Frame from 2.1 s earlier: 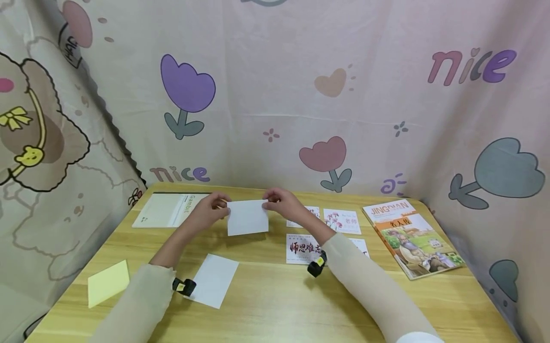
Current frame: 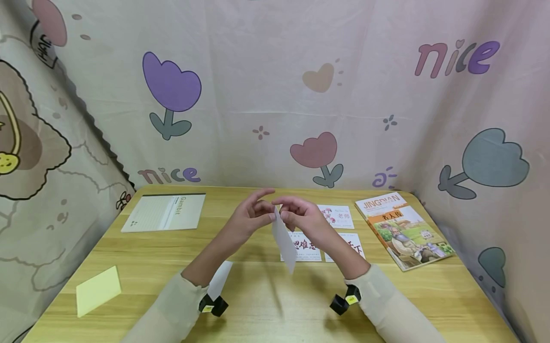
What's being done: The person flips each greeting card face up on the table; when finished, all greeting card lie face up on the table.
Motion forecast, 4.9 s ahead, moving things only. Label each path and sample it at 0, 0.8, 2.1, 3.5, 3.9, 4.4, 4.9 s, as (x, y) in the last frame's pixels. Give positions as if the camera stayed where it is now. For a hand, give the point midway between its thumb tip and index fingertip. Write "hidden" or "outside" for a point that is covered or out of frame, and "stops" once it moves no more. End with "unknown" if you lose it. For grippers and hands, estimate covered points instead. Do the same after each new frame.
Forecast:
sunflower greeting card: (285, 238) (271, 227) (271, 216) (280, 202) (284, 188) (275, 195) (277, 208)
left hand: (270, 204) (264, 207) (249, 194) (257, 203) (252, 197) (244, 193) (248, 197)
right hand: (272, 210) (286, 205) (282, 203) (296, 191) (303, 187) (293, 191) (289, 192)

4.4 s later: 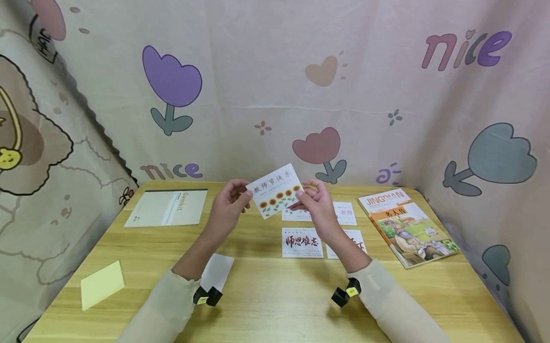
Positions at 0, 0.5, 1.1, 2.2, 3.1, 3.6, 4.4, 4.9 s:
sunflower greeting card: (276, 191) (278, 205) (269, 206) (259, 207) stops
left hand: (244, 190) (249, 194) (244, 193) (238, 196) (239, 198) (240, 196) (237, 206) (205, 238)
right hand: (295, 188) (290, 189) (278, 191) (266, 198) (267, 199) (268, 200) (260, 205) (223, 252)

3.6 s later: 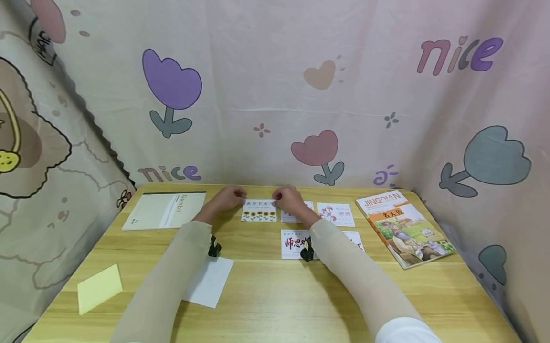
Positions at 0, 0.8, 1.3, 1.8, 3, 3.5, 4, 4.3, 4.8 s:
left hand: (239, 198) (236, 207) (205, 240) (196, 256) (198, 260) (197, 265) stops
right hand: (267, 201) (259, 207) (223, 254) (219, 268) (221, 262) (222, 260) (222, 262) (222, 264) (223, 258)

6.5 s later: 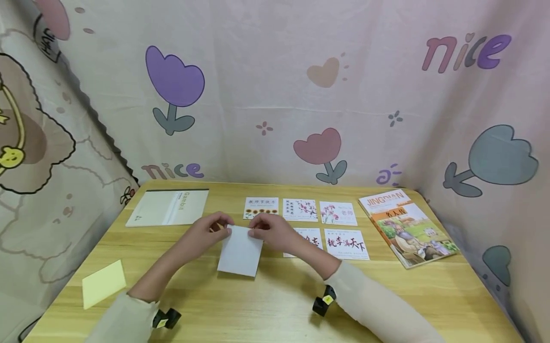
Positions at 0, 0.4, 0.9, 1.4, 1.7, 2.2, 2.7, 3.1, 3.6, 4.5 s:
pink carnation greeting card: (241, 251) (270, 235) (289, 219) (287, 230) (287, 237) (278, 247) (293, 226) (295, 213) (285, 217) (259, 241)
left hand: (225, 230) (251, 213) (268, 201) (270, 200) (277, 204) (289, 217) (275, 210) (270, 208) (263, 202) (236, 228)
right hand: (242, 233) (272, 214) (303, 201) (299, 209) (291, 220) (289, 229) (301, 205) (309, 193) (299, 199) (266, 229)

